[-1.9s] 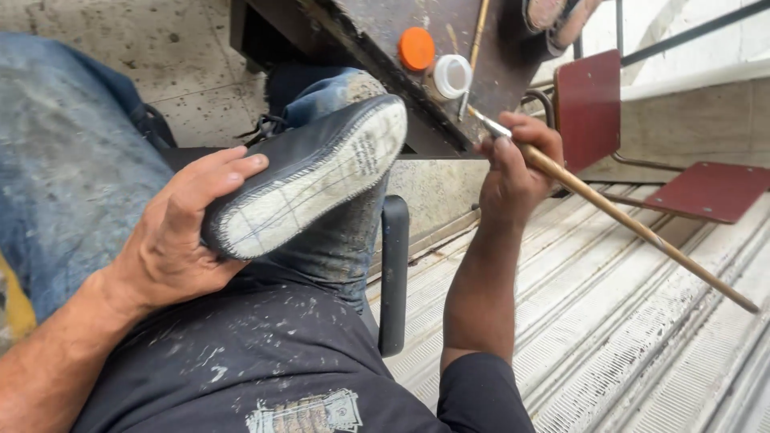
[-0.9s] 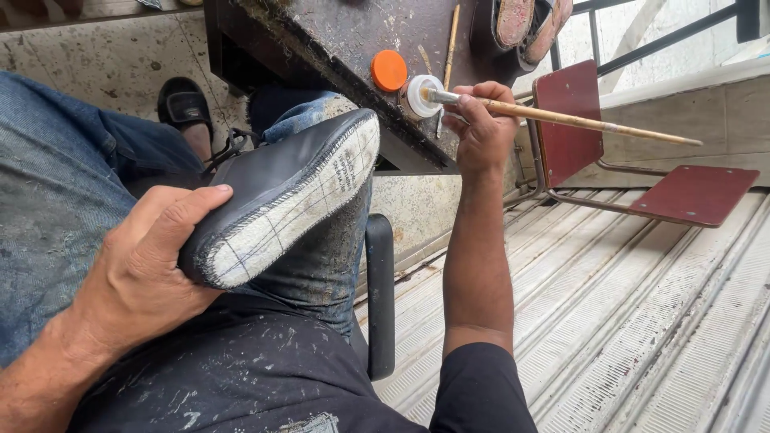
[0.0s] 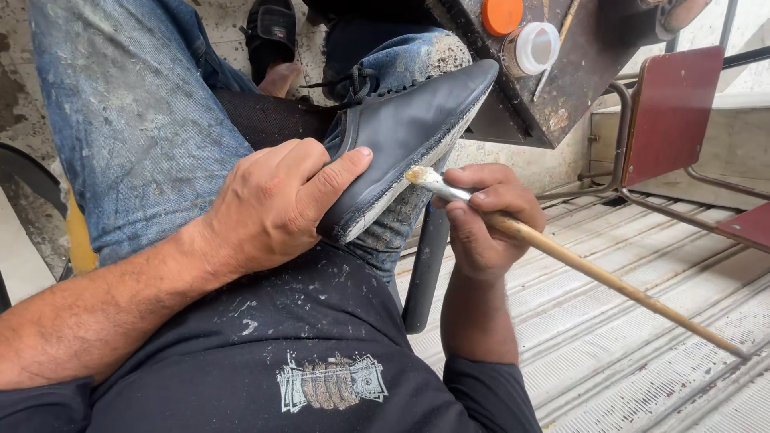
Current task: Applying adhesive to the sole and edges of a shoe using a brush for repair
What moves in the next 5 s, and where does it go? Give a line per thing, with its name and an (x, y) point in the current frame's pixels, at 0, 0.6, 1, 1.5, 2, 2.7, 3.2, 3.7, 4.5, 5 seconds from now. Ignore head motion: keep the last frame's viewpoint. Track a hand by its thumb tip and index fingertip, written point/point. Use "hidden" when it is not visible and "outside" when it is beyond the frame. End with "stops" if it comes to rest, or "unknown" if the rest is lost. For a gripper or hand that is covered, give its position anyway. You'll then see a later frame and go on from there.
long wooden-handled glue brush: (575, 262) (590, 261) (601, 246) (573, 268) (608, 255) (609, 256) (583, 268) (591, 288) (639, 225) (608, 186)
right hand: (457, 207)/(477, 202) (464, 180)/(481, 183) (470, 175)/(490, 177) (435, 218)/(461, 212) (483, 174)/(508, 173) (471, 178)/(486, 182) (454, 205)/(473, 204) (463, 182)/(480, 187) (486, 163)/(513, 164) (466, 173)/(493, 169)

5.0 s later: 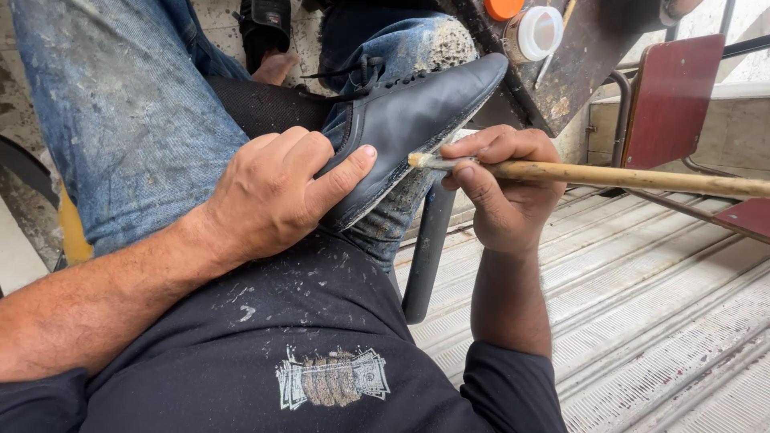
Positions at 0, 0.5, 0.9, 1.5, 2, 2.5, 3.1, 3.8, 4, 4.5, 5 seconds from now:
black leather lace-up shoe: (401, 130) (394, 115) (372, 93) (359, 56) (340, 74) (339, 75) (337, 71) (341, 73) (342, 83) (351, 92) (341, 80)
long wooden-handled glue brush: (608, 177) (731, 171) (715, 62) (690, 145) (587, 185) (621, 151) (576, 218) (600, 154) (622, 150) (617, 164) (569, 181)
left hand: (329, 160)/(369, 151) (333, 152)/(335, 113) (331, 153)/(313, 73) (327, 130)/(317, 68) (296, 134)/(323, 113) (296, 142)/(322, 121) (302, 128)/(325, 109) (302, 133)/(323, 118) (296, 143)/(318, 132) (306, 149)/(324, 139) (312, 138)/(327, 125)
right hand: (464, 164)/(491, 159) (622, 92)/(636, 85) (562, 39)/(570, 31) (669, 65)/(643, 78) (441, 169)/(469, 150) (461, 104)/(483, 104) (427, 182)/(456, 173) (444, 149)/(476, 135) (473, 90)/(501, 91) (461, 120)/(495, 111) (428, 169)/(465, 154)

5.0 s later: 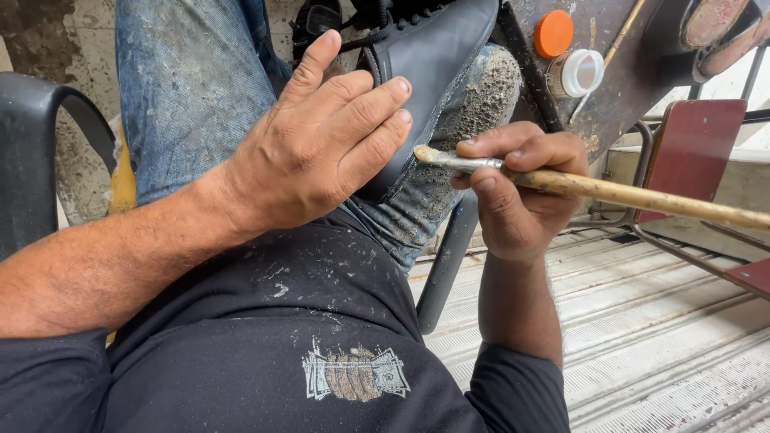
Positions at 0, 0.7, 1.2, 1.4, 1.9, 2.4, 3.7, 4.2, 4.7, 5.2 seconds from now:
black leather lace-up shoe: (421, 84) (382, 110) (387, 67) (399, 66) (400, 65) (371, 80) (376, 62) (389, 79) (402, 80) (406, 82)
long wooden-handled glue brush: (614, 192) (532, 315) (627, 170) (640, 141) (633, 184) (693, 258) (708, 193) (675, 121) (697, 141) (698, 213)
left hand: (386, 130)/(400, 121) (343, 143)/(376, 112) (373, 95)/(384, 88) (382, 103)/(389, 99) (380, 99)/(391, 95) (354, 139)/(355, 58) (372, 103)/(377, 4) (387, 127)/(398, 42) (394, 117)/(418, 15) (407, 95)/outside
right hand: (485, 170)/(519, 160) (422, 228)/(451, 237) (472, 158)/(517, 147) (492, 129)/(529, 121) (495, 145)/(528, 135) (532, 154)/(546, 159) (690, 116)/(676, 134) (513, 105)/(534, 86) (535, 110)/(561, 95) (517, 147)/(545, 143)

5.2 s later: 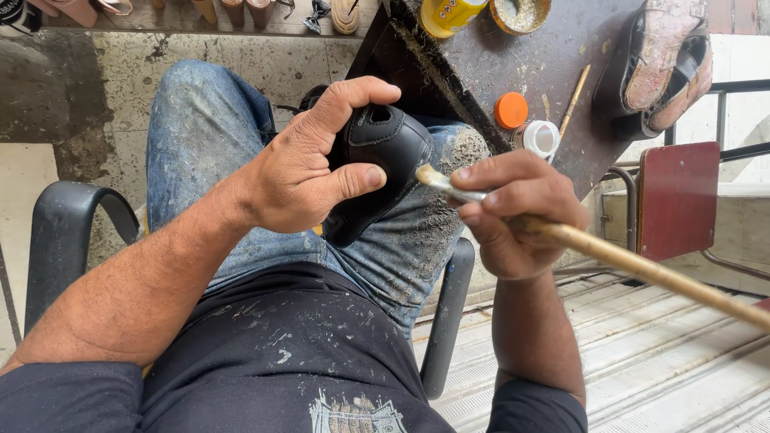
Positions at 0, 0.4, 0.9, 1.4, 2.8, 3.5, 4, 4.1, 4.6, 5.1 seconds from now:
black leather lace-up shoe: (375, 166) (380, 159) (382, 165) (368, 174) (402, 146) (387, 174) (365, 187) (368, 187) (374, 175) (443, 183)
long wooden-handled glue brush: (614, 255) (631, 217) (629, 221) (596, 283) (649, 183) (628, 228) (571, 318) (613, 272) (611, 248) (728, 177)
left hand: (377, 176)/(390, 97) (377, 186)/(386, 117) (376, 177)/(395, 105) (395, 150)/(412, 82) (382, 196)/(378, 170) (385, 175)/(408, 118) (390, 158)/(414, 104) (388, 158)/(413, 107) (393, 125)/(404, 74) (485, 105)/(437, 120)
right hand: (466, 211)/(488, 206) (499, 174)/(523, 169) (491, 185)/(516, 177) (471, 205)/(495, 205) (514, 170)/(540, 161) (500, 202)/(530, 190) (444, 247)/(452, 256) (479, 218)/(503, 219) (433, 222)/(467, 210) (573, 145)/(581, 139)

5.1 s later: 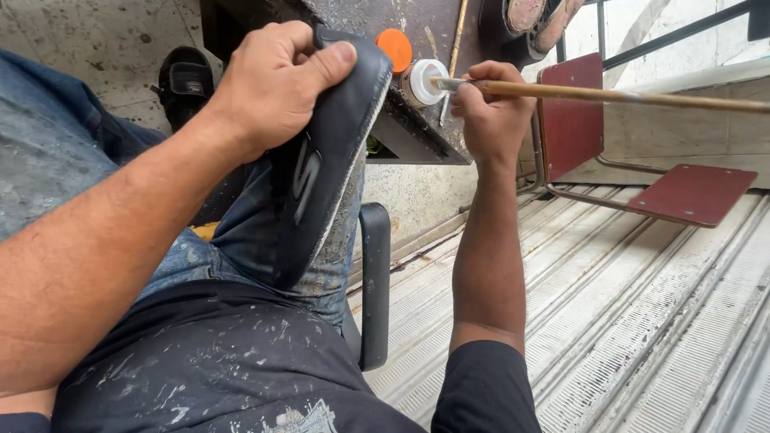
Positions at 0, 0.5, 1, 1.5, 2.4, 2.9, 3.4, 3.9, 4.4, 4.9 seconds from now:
long wooden-handled glue brush: (608, 96) (569, 104) (548, 157) (533, 147) (524, 200) (523, 186) (547, 139) (564, 132) (554, 135) (522, 153)
left hand: (353, 52)/(298, 81) (378, 67)/(330, 85) (382, 78)/(337, 92) (382, 86)/(336, 96) (379, 84)/(345, 95) (383, 87)/(342, 96) (378, 85)/(339, 96) (378, 88)/(336, 97) (369, 79)/(343, 89) (356, 72)/(341, 85)
right hand: (463, 83)/(469, 75) (474, 82)/(487, 76) (550, 127)/(512, 124) (465, 110)/(473, 111) (429, 162)/(445, 160) (413, 174)/(436, 168) (456, 101)/(473, 98) (464, 102)/(480, 99) (433, 141)/(448, 132) (424, 141)/(437, 141)

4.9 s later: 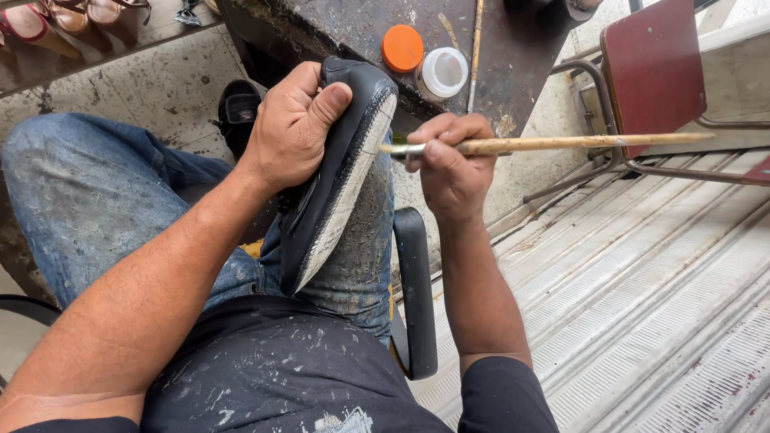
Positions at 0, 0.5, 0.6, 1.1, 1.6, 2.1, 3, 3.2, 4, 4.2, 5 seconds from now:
black leather lace-up shoe: (337, 174) (340, 177) (338, 179) (337, 181) (339, 175) (339, 176) (334, 159) (335, 148) (343, 154) stops
long wooden-handled glue brush: (547, 143) (591, 116) (589, 101) (568, 98) (526, 208) (533, 205) (631, 35) (639, 40) (518, 188) (483, 190) (515, 180)
left hand: (344, 86)/(340, 100) (352, 91)/(344, 102) (357, 94)/(346, 102) (370, 93)/(329, 112) (371, 91)/(340, 104) (371, 90)/(338, 107) (331, 76)/(322, 99) (344, 49)/(335, 72) (361, 58)/(342, 81) stops
right hand: (430, 145)/(446, 142) (460, 105)/(476, 105) (454, 92)/(471, 86) (438, 121)/(456, 116) (394, 204)/(414, 200) (409, 176)/(432, 171) (464, 64)/(472, 54) (460, 62)/(472, 56) (447, 188)/(459, 176) (414, 191)/(424, 177) (421, 152)/(434, 146)

